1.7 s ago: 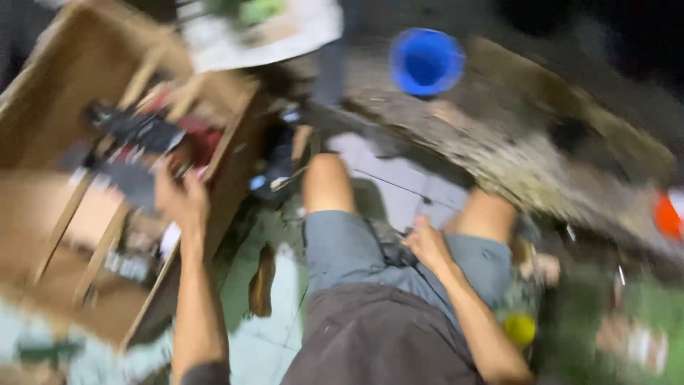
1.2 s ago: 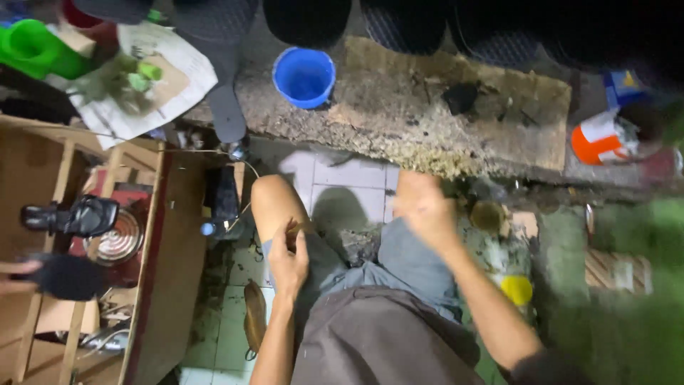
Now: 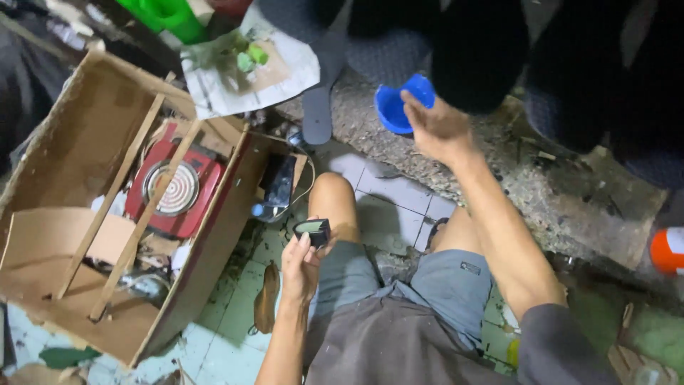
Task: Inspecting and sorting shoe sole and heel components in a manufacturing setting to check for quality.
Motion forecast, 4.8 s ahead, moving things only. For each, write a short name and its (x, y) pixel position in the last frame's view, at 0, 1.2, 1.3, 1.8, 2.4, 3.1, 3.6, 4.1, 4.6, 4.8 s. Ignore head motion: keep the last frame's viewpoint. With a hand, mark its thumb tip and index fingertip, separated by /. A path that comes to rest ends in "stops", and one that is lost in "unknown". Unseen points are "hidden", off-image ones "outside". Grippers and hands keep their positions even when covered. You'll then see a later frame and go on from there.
black heel block with pale green face: (312, 231) (366, 212) (367, 218) (377, 220) (372, 214) (342, 210) (357, 214) (363, 217) (366, 214) (369, 211)
left hand: (308, 237)/(315, 219) (386, 238)/(352, 211) (389, 238)/(356, 211) (399, 246)/(367, 216) (382, 238)/(358, 203) (318, 194)/(355, 207) (332, 199)/(365, 193) (367, 216)/(361, 191) (358, 190)/(372, 197) (369, 192)/(380, 206)
right hand: (416, 111)/(419, 96) (371, 243)/(373, 201) (375, 247)/(380, 202) (382, 250)/(386, 199) (396, 247)/(366, 224) (435, 105)/(414, 123) (364, 248)/(365, 199) (379, 256)/(359, 205) (385, 276)/(359, 239) (413, 281)/(376, 239)

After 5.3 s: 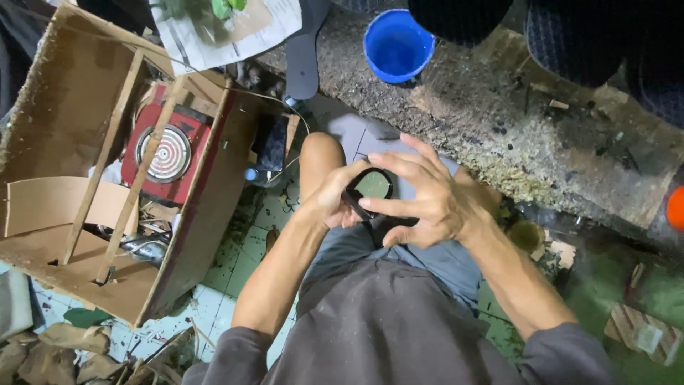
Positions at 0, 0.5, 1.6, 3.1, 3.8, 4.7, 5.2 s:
black heel block with pale green face: (372, 189) (373, 188) (360, 192) (440, 239) (473, 230) (425, 220) (420, 216)
dark flat shoe sole: (302, 51) (302, 51) (302, 51) (302, 51) (429, 240) (439, 248) (434, 242)
left hand: (372, 162)/(377, 190) (370, 158)/(378, 183) (348, 163)/(370, 173) (296, 127)/(289, 102) (411, 194)/(411, 190) (431, 231)/(423, 199) (428, 223)/(422, 202)
right hand: (380, 249)/(359, 206) (385, 250)/(367, 210) (384, 224)/(370, 178) (457, 250)/(445, 220) (486, 250)/(491, 205) (438, 235)/(473, 222) (422, 232)/(459, 218)

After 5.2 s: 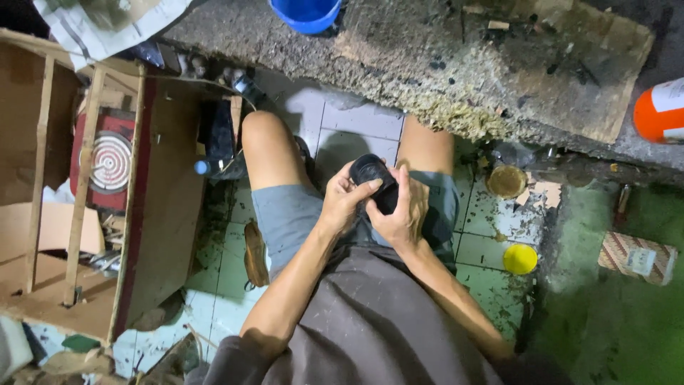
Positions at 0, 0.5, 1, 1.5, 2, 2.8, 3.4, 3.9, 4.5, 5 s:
black heel block with pale green face: (369, 174) (366, 170) (348, 150) (364, 162) (333, 160) outside hidden hidden hidden hidden
dark flat shoe sole: (386, 199) (382, 194) (374, 201) (380, 192) (351, 191) outside hidden hidden hidden hidden
left hand: (380, 180)/(371, 159) (381, 174)/(373, 166) (357, 151)/(354, 148) (382, 173)/(371, 160) (350, 167)/(340, 158) outside outside (298, 138)/(301, 124) (372, 220)/(373, 205) (375, 222)/(383, 198)
right hand: (374, 191)/(404, 167) (370, 186)/(399, 164) (383, 189)/(402, 149) (363, 184)/(419, 158) (340, 187)/(382, 148) (283, 170)/(300, 112) (407, 184)/(433, 166) (443, 138)/(494, 104) (437, 143)/(475, 105) (445, 149)/(488, 110)

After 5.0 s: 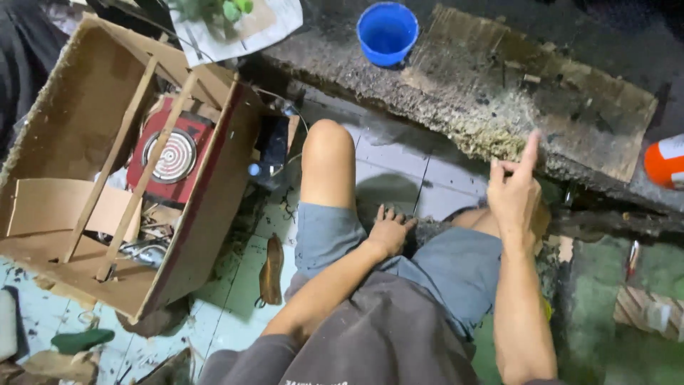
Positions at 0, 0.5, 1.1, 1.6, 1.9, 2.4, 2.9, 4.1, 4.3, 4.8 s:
left hand: (405, 242)/(414, 221) (374, 179)/(383, 168) (337, 124)/(340, 112) (350, 117)/(354, 111) (347, 121)/(350, 112) (342, 119)/(344, 112) (345, 119)/(348, 110) (339, 122)/(342, 113) (336, 122)/(337, 115) (311, 113)/(308, 109)
right hand: (492, 164)/(532, 133) (401, 219)/(406, 222) (433, 226)/(429, 228) (405, 236)/(397, 228) (427, 238)/(413, 235) (408, 236)/(399, 219) (411, 233)/(401, 224) (386, 199)/(391, 200) (325, 95)/(327, 88) (247, 7)/outside

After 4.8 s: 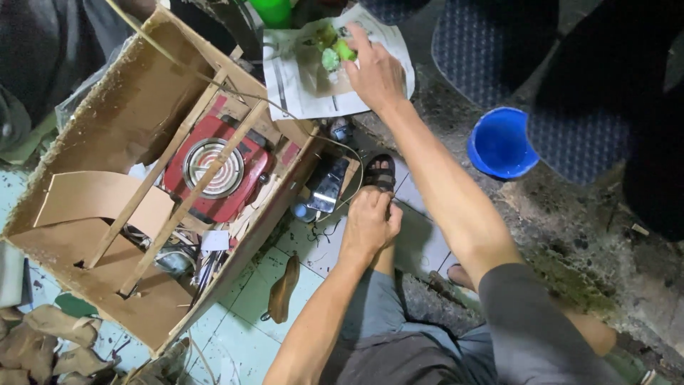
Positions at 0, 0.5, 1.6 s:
right hand: (350, 62)/(349, 27) (354, 52)/(361, 17) (349, 63)/(383, 31)

